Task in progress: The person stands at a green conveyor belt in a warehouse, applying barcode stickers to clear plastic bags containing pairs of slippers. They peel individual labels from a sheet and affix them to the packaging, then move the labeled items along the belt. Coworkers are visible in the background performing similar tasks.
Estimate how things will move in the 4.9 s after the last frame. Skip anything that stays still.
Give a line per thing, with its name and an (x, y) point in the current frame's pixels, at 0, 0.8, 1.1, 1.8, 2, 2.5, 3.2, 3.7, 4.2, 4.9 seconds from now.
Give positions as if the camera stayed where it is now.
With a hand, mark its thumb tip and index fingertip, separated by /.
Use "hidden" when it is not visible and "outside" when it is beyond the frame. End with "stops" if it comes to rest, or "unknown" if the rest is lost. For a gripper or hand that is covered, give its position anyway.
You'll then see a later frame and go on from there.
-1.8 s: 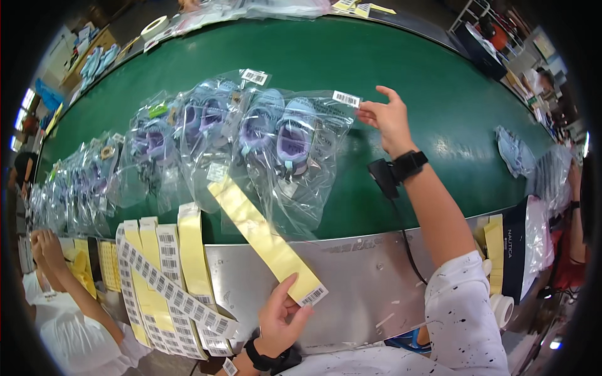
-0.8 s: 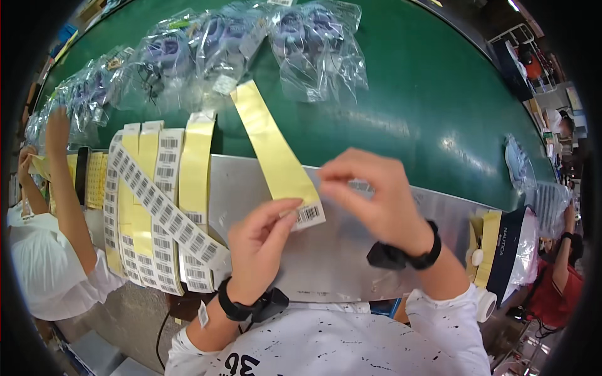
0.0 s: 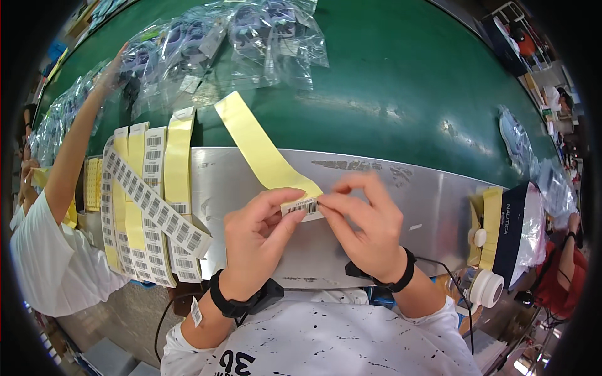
yellow label backing strip: (263, 155) (256, 138) (260, 131) (261, 132) (272, 128) (279, 130) (294, 130) (285, 170) (191, 288) (189, 293)
barcode sticker: (302, 209) (431, 67) (492, 64) (433, 21) (445, 1) (411, 76) (390, 73) (385, 72) (382, 70) (389, 66)
clear bag of blue slippers: (515, 139) (515, 139) (515, 139) (441, 86) (392, 50) (392, 50) (366, 63) (346, 60) (341, 60) (328, 54)
left hand: (297, 214)/(295, 194) (274, 209)/(269, 185) (270, 205)/(263, 183) (271, 203)/(268, 186) (280, 202)/(280, 186) (282, 201)/(282, 183) (293, 194)/(294, 174) (268, 237)/(268, 217) (182, 294)/(184, 295) (179, 293)/(174, 292)
right hand: (326, 210)/(329, 202) (447, 76)/(444, 74) (473, 78)/(494, 72) (419, 59)/(427, 35) (445, 24)/(451, 14) (419, 81)/(420, 84) (407, 84)/(404, 83) (399, 72)/(402, 79) (388, 67)/(381, 60) (392, 62)/(387, 57)

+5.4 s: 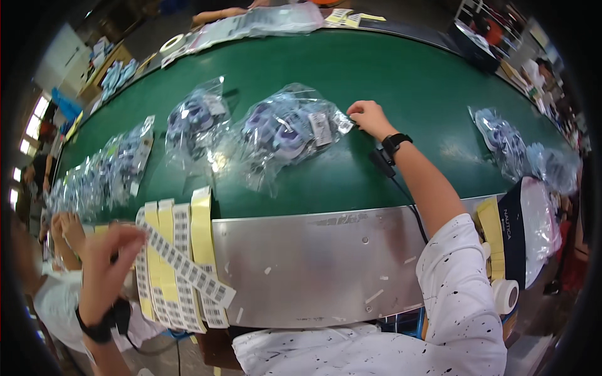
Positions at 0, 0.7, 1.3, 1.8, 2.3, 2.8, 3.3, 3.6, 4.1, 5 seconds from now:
barcode sticker: (344, 123) (309, 112) (291, 116) (286, 117) (282, 114) (270, 121) (266, 124) (266, 124) (265, 118) (259, 100)
clear bag of blue slippers: (287, 130) (289, 156) (282, 162) (276, 165) (271, 162) (260, 170) (259, 170) (257, 170) (253, 170) (247, 164)
left hand: (135, 246)/(137, 239) (257, 162)/(243, 154) (296, 146)/(290, 127) (291, 147)/(284, 129) (281, 148)/(276, 129) (266, 125)/(267, 131) (265, 123)/(268, 131) (267, 123)/(267, 131) (263, 123)/(264, 128) (262, 112)/(258, 111)
right hand: (354, 114)/(349, 112) (345, 112)/(345, 116) (296, 118)/(297, 117) (294, 108)/(294, 108) (286, 106)/(292, 111) (276, 116)/(277, 122) (273, 121)/(273, 125) (268, 122)/(270, 127) (271, 117)/(274, 121) (281, 100)/(275, 99)

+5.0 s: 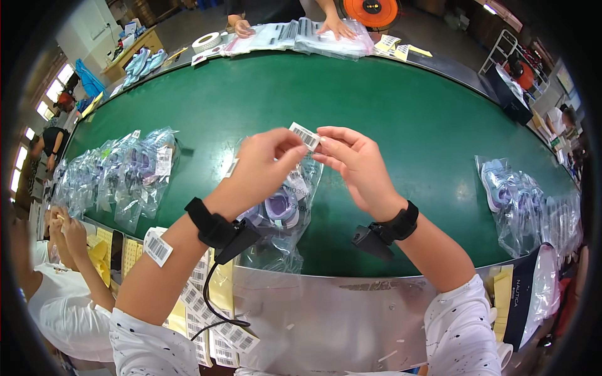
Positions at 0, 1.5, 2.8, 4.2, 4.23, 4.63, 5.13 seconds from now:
barcode sticker: (304, 136) (292, 145) (196, 131) stops
clear bag of blue slippers: (273, 202) (249, 188) (158, 180) stops
strip of barcode labels: (213, 318) (213, 318) (213, 318) (257, 297) (253, 303) (204, 317) (193, 304)
strip of barcode labels: hidden hidden hidden (245, 318) (241, 327) (222, 360) (208, 339)
left hand: (300, 147)/(294, 145) (267, 220)/(271, 194) outside/(236, 369) (257, 346)/(261, 334) (251, 337)/(259, 326) (195, 331)/(201, 326) (186, 325)/(192, 316)
right hand: (325, 139)/(316, 134) (297, 144)/(302, 146) (273, 346)/(284, 328) (293, 323)/(282, 322) (290, 328)/(280, 328) (267, 352)/(275, 351) (244, 313)/(257, 315)

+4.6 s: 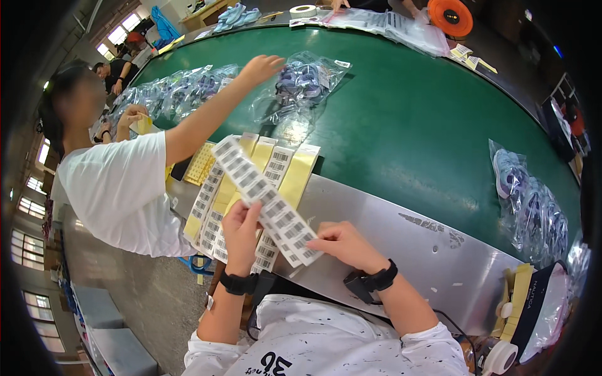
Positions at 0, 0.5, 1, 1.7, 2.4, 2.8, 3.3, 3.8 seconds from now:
strip of barcode labels: (268, 199) (261, 188) (267, 185) (266, 166) (270, 162) (290, 143) (337, 223) (342, 236)
strip of barcode labels: (273, 230) (262, 221) (261, 205) stops
half-used yellow barcode label strips: (292, 193) (292, 193) (292, 193) (292, 222) (280, 225) (285, 216) (285, 211) (286, 209)
left hand: (258, 203)/(263, 204) (244, 208)/(252, 203) (234, 210)/(243, 200) (269, 285)/(277, 279) (259, 279)/(272, 276) (261, 275)/(275, 275) (242, 286)/(247, 294) (247, 276)/(261, 272)
right hand: (310, 242)/(315, 247) (306, 202)/(313, 210) (313, 193)/(320, 193) (310, 154)/(311, 162) (311, 152)/(313, 161) (332, 142)/(327, 147) (351, 275)/(347, 280) (309, 170)/(315, 157)

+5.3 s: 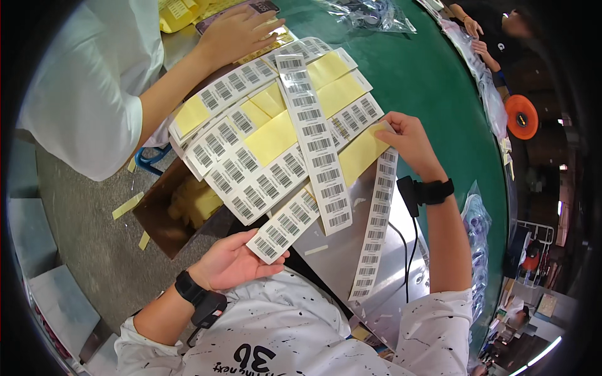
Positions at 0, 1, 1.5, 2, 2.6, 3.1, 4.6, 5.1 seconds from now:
clear bag of blue slippers with green tag: (475, 214) (475, 214) (475, 214) (475, 214) (475, 214) (475, 214) (475, 214) (492, 211)
strip of barcode labels: (376, 226) (336, 209) (428, 261) (417, 283) (416, 283) (407, 289) (421, 289) (401, 299)
half-used yellow barcode label strips: (325, 188) (360, 176) stops
barcode sticker: hidden (400, 163) (481, 248) (463, 253) (461, 253) (454, 261) (476, 258) (518, 216)
barcode sticker: hidden (375, 167) (446, 241) (438, 253) (434, 256) (429, 260) (444, 257) (421, 270)
left hand: (254, 227)/(282, 234) (261, 243)/(264, 256) (453, 223)/(479, 207) (440, 245)/(444, 240) (433, 249)/(438, 242) (427, 252)/(433, 247) (441, 252)/(450, 241) (433, 256)/(431, 258)
right hand: (379, 133)/(377, 130) (383, 159)/(387, 166) (459, 238)/(460, 228) (448, 253)/(449, 248) (448, 256)/(452, 255) (440, 264)/(445, 264) (457, 258)/(462, 258) (473, 211)/(492, 207)

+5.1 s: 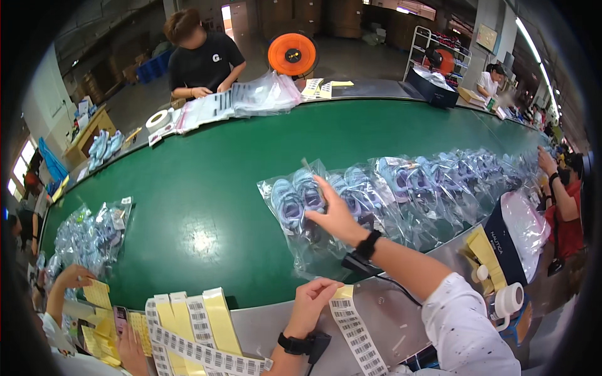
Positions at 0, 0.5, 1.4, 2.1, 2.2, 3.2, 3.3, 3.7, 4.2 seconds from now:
clear bag of blue slippers with green tag: (297, 209) (211, 215) stops
clear bag of blue slippers: (359, 197) (359, 197) (359, 197) (333, 210) (335, 210) (274, 217) stops
strip of barcode labels: (357, 337) (322, 320) (321, 314) (338, 313) (343, 311) (340, 323) (342, 324) (355, 325) (375, 320)
barcode sticker: (308, 167) (279, 149) (249, 169) (242, 171) stops
barcode sticker: (341, 304) (313, 291) (313, 289) (318, 273) (321, 271) (318, 277) (321, 277) (339, 279) (347, 277)
left hand: (333, 287)/(339, 285) (296, 276)/(307, 275) (298, 276)/(308, 272) (320, 271)/(314, 258) (320, 271)/(313, 256) (320, 280)/(319, 271) (324, 281)/(322, 271) (341, 282)/(339, 273) (351, 282)/(345, 267)
right hand: (310, 214)/(316, 180) (267, 179)/(285, 157) (256, 167)/(261, 167) (343, 180)/(339, 165) (352, 192)/(349, 175) (334, 271)/(332, 265) (337, 272)/(336, 267) (350, 275)/(349, 270) (361, 273)/(362, 269)

